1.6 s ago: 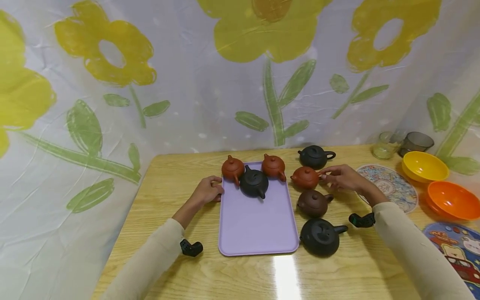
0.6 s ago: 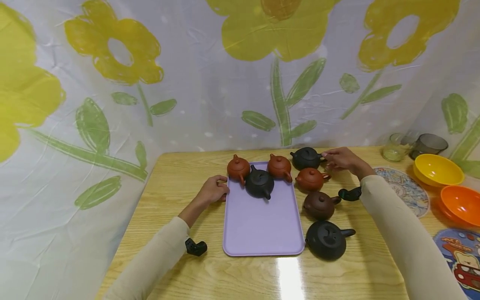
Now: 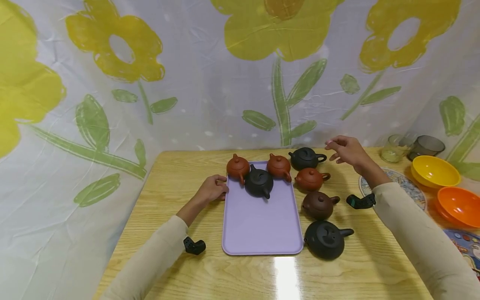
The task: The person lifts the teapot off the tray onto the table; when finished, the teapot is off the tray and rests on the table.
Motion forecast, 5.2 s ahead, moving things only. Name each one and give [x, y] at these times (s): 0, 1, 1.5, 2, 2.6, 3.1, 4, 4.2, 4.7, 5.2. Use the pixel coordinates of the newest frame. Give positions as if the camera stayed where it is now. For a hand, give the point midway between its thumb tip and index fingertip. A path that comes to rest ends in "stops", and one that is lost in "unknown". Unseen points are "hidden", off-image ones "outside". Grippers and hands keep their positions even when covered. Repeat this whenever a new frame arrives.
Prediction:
medium black teapot: [259, 182] [259, 182] [258, 182] [260, 183] [266, 186] [294, 171] [340, 159] [342, 163] [341, 171] [341, 169]
right hand: [317, 143] [261, 192] [262, 195] [260, 189] [277, 189] [307, 172] [349, 161] [350, 164] [349, 170] [348, 166]

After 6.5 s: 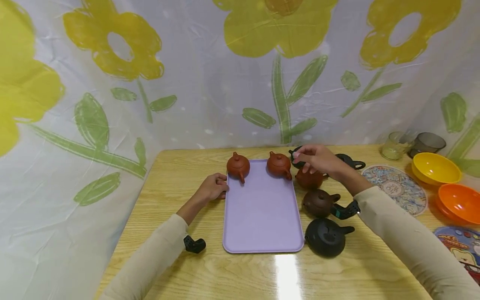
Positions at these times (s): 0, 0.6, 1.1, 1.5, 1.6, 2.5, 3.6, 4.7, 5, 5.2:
red clay teapot: [238, 166] [238, 166] [238, 166] [239, 167] [239, 167] [253, 170] [345, 179] [350, 187] stops
right hand: [289, 157] [246, 173] [236, 176] [238, 173] [238, 172] [261, 175] [355, 181] [359, 189] stops

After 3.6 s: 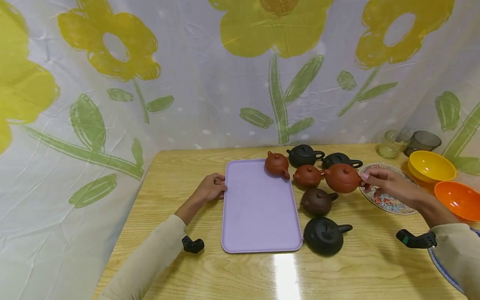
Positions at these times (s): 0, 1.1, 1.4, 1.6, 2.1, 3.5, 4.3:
red clay teapot: [342, 178] [347, 185] stops
right hand: [353, 180] [356, 188] [357, 191] [357, 190] [357, 171] [276, 166] [278, 171]

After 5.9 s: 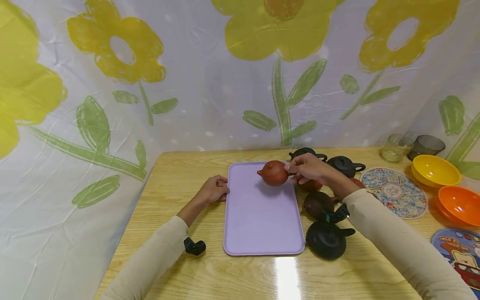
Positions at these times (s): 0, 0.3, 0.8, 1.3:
red clay teapot: [275, 172] [287, 176] [314, 183] [348, 204]
right hand: [281, 170] [295, 172] [325, 182] [360, 202]

